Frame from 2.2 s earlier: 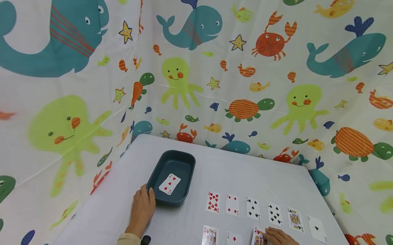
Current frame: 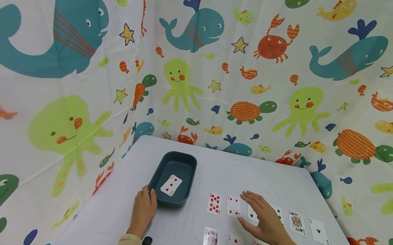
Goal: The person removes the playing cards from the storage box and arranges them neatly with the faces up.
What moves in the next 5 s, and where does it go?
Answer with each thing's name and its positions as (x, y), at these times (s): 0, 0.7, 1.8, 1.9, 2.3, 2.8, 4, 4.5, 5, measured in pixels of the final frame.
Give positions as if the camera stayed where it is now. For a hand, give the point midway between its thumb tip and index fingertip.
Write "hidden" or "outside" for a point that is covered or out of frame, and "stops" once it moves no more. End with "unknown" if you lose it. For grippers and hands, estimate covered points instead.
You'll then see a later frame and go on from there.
three of hearts card: (171, 185) (171, 185) (171, 185) (171, 185) (170, 185) (169, 186) (168, 184) (168, 182) (173, 177)
right hand: (235, 208) (210, 188) (171, 179) (169, 179) (165, 183) (165, 187) (166, 188) (166, 186) (170, 182)

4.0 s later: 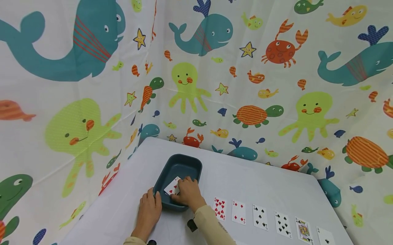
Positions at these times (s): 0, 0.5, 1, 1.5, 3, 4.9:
three of hearts card: (173, 186) (173, 184) (178, 180) (187, 178) (258, 231) outside
right hand: (172, 191) (172, 188) (176, 184) (185, 183) (256, 236) outside

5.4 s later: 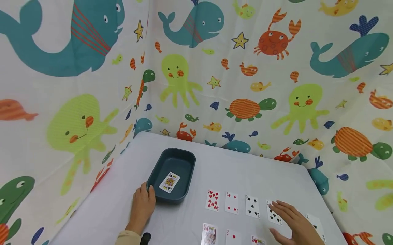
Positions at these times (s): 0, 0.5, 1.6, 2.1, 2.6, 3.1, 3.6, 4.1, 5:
right hand: (265, 221) (247, 205) (211, 183) (194, 178) (177, 179) (166, 180) (163, 182) (164, 185) (165, 186)

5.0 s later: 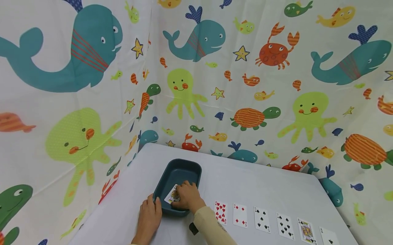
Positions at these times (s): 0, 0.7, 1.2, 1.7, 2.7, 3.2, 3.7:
queen of spades card: (173, 195) (173, 192) (174, 185) (178, 182) (207, 188) (225, 201) (250, 220)
right hand: (171, 197) (170, 195) (171, 189) (174, 185) (204, 192) (222, 205) (245, 224)

